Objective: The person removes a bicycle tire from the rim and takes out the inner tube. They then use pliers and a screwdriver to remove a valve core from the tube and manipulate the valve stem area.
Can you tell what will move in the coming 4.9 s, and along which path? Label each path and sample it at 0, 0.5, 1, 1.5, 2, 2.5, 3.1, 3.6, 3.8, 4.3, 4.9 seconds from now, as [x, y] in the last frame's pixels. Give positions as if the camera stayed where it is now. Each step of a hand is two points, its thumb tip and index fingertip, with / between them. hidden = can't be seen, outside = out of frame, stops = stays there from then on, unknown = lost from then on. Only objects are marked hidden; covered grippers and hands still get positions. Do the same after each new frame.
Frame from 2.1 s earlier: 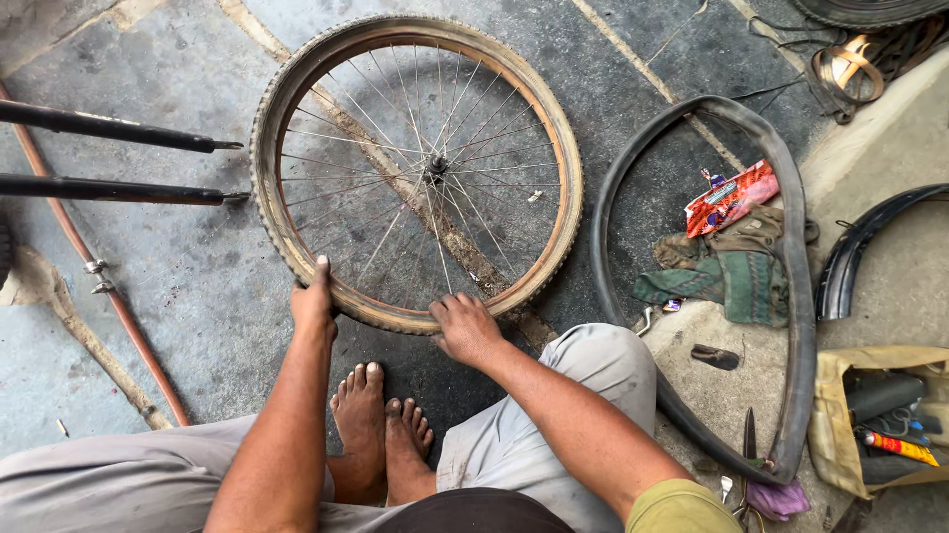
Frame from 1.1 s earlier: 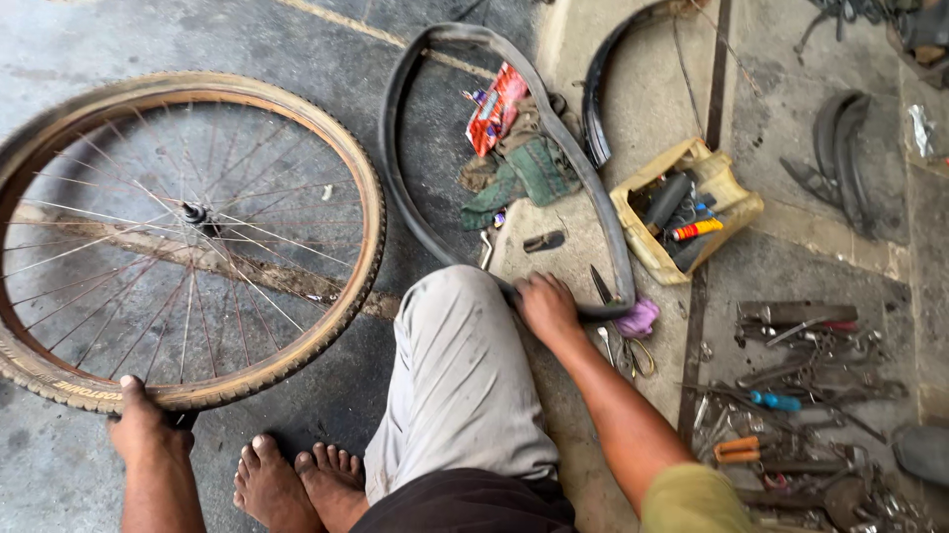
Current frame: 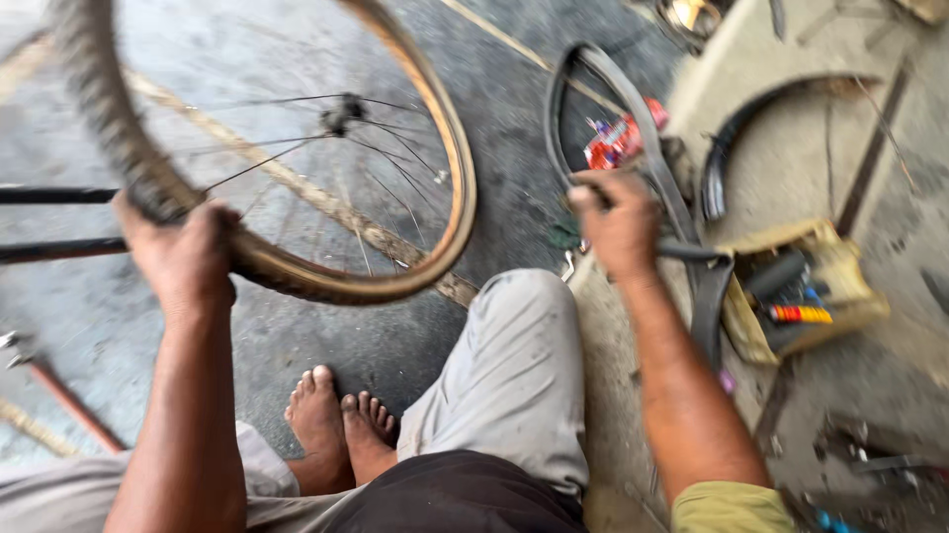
bicycle wheel with knobby tire: [289, 126] [436, 149] [371, 120] [370, 118] [386, 92] [388, 130] [377, 128] [393, 116] [409, 129] [392, 138] [390, 139]
gray rubber inner tube: [645, 200] [441, 239] stops
left hand: [216, 210]/[161, 185] [264, 161]/[310, 178] [207, 105]/[251, 151] [206, 65]/[255, 120] [124, 27]/[221, 77] [217, 102]/[268, 148] [201, 90]/[239, 129] [187, 59]/[254, 103] [246, 104]/[290, 155] [252, 113]/[305, 175] [222, 100]/[262, 161]
right hand: [576, 189]/[579, 175] [401, 96]/[400, 92] [323, 46]/[290, 26] [277, 248]/[254, 210] [326, 226]/[323, 201] outside [267, 214]/[239, 155] [296, 306]/[282, 289] [405, 62]/[381, 54] [432, 14]/outside [348, 104]/[312, 79]

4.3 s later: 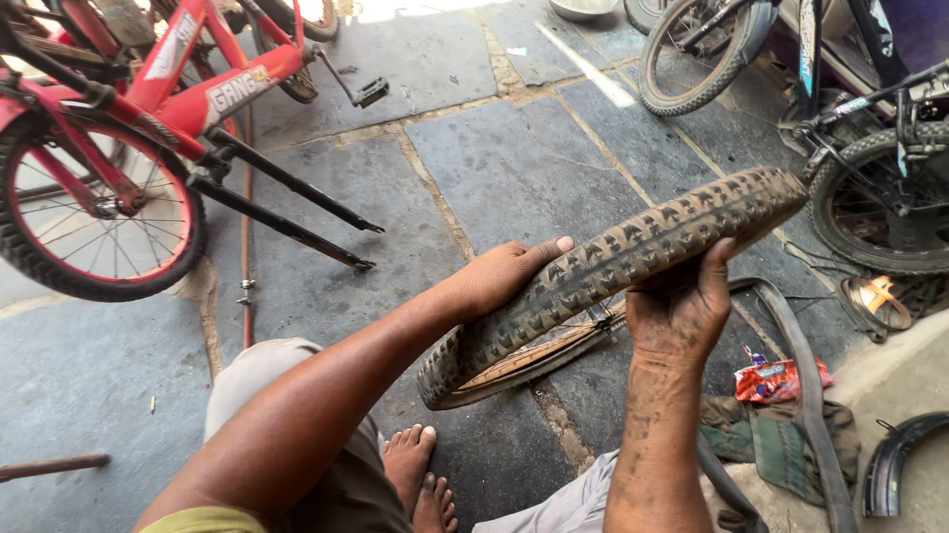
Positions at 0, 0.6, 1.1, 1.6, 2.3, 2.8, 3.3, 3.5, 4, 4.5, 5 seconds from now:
bicycle wheel with knobby tire: [608, 289] [610, 289] [603, 276] [591, 281] [603, 283] [586, 279] [562, 314] [567, 304] [589, 290] [595, 289] [603, 274]
left hand: [564, 241]/[550, 287] [546, 223]/[527, 263] [553, 218]/[535, 257] [527, 232]/[524, 274] [539, 223]/[522, 258] [547, 213]/[529, 253] [523, 249]/[514, 293] [536, 259]/[533, 300] [545, 230]/[520, 264] [567, 217]/[542, 251] [541, 219]/[534, 256]
right hand: [732, 246]/[710, 220] [642, 271]/[611, 238] [438, 380]/[441, 358] [653, 232]/[628, 221] [582, 289]/[552, 260] [430, 404]/[428, 396] [643, 234]/[618, 222] [680, 217]/[650, 194] [660, 261]/[614, 225] [424, 399]/[425, 386] [622, 261]/[623, 245]

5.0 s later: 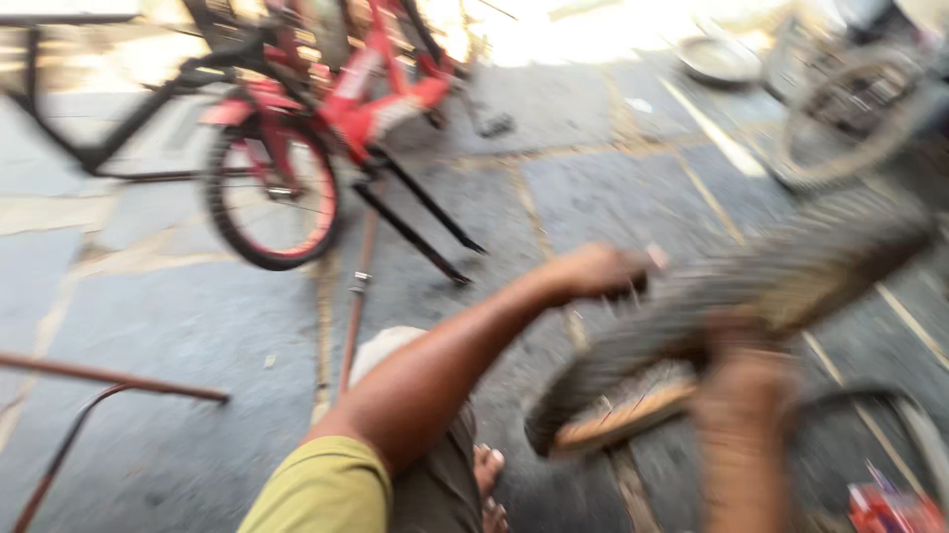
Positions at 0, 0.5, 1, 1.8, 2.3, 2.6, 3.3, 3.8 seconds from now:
bicycle wheel with knobby tire: [719, 326] [729, 321] [731, 319] [748, 344] outside outside outside [881, 418]
left hand: [663, 257]/[641, 292] [659, 283]/[658, 298] [680, 232]/[661, 273] [697, 266]/[660, 305] outside outside [765, 509]/[796, 485] [842, 446]/[865, 402]
right hand: [745, 317]/[748, 301] [825, 280]/[807, 282] [682, 323]/[652, 286] [601, 418]/[613, 407] outside outside outside [923, 494]/outside

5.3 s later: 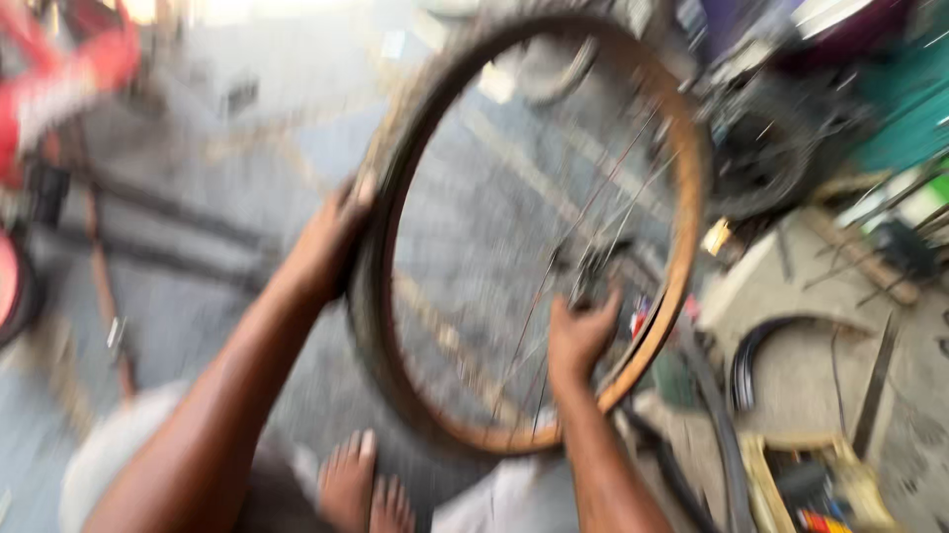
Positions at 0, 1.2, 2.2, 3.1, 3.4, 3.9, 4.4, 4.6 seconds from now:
bicycle wheel with knobby tire: [534, 237] [449, 228] [440, 230] stops
gray rubber inner tube: [690, 400] [695, 386] [753, 446] [661, 435] [664, 443] [620, 404] [554, 396] [549, 383]
left hand: [372, 189]/[362, 171] [443, 334]/[458, 318] [644, 516]/[641, 515] [588, 411]/[589, 377] [620, 435]/[603, 388] [510, 351]/[493, 356] [500, 435]/[505, 414] [513, 475]/[504, 449]
right hand: [562, 298]/[610, 272] outside/[715, 528] outside outside outside [703, 502]/[703, 489] [573, 432]/[574, 412] [537, 436]/[555, 410]

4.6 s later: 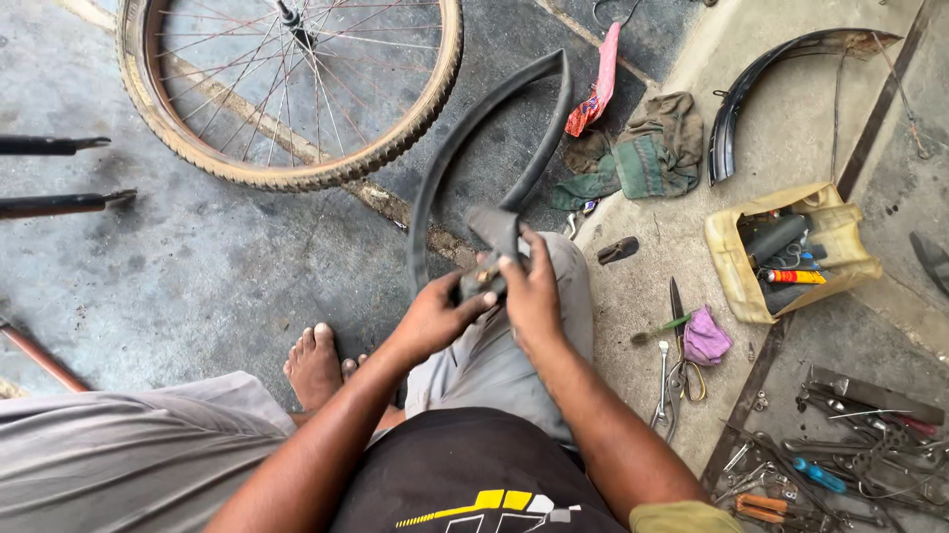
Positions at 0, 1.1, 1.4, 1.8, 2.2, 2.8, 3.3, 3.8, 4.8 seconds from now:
gray rubber inner tube: [486, 200] [510, 196] [509, 207] [499, 241] [496, 245] [507, 237] [508, 245] [517, 237] [515, 236]
left hand: [487, 298]/[476, 278] [472, 331]/[458, 309] [480, 321]/[457, 306] [502, 379]/[478, 356] [512, 396]/[492, 371] [521, 384]/[502, 353] [504, 346]/[500, 316] [515, 320]/[524, 303] [537, 332]/[524, 322]
right hand: [501, 256]/[515, 225] [580, 126]/[570, 112] [589, 128]/[574, 131] [549, 164]/[552, 157] [541, 183]/[538, 172] [539, 196]/[534, 203] [525, 264]/[509, 266] [550, 253]/[529, 259] [532, 293]/[533, 283]

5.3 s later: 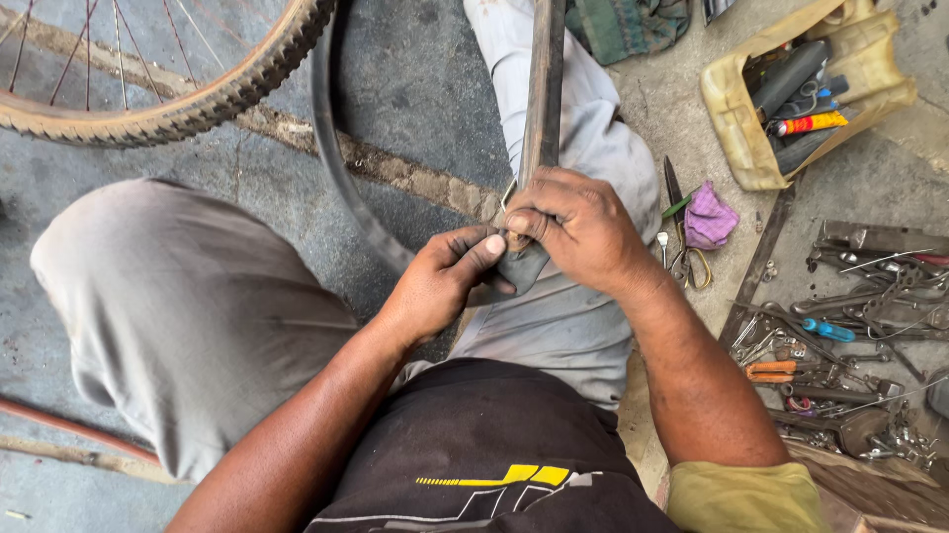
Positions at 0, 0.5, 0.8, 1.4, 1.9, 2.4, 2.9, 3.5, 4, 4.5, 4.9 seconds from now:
gray rubber inner tube: [474, 170] [474, 165] [477, 165] [477, 165] [476, 167] [479, 170] [484, 166] [472, 106] [457, 113] [447, 107] [513, 118]
left hand: [500, 243]/[516, 251] [512, 261]/[517, 250] [518, 263]/[517, 252] [495, 244]/[516, 251] [506, 261]/[503, 253] [532, 283]/[511, 266] [526, 275]/[511, 259] [499, 253]/[471, 236] [498, 266]/[462, 251] [457, 260]/[421, 248] [504, 208]/[489, 170]
right hand: [507, 221]/[514, 214] [575, 187]/[569, 172] [518, 249]/[513, 234] [520, 245]/[519, 233] [519, 255]/[518, 228] [531, 214]/[523, 236] [521, 267]/[530, 231] [653, 309]/[678, 274] [620, 304]/[637, 280] [621, 290]/[646, 267] [650, 285]/[676, 259]

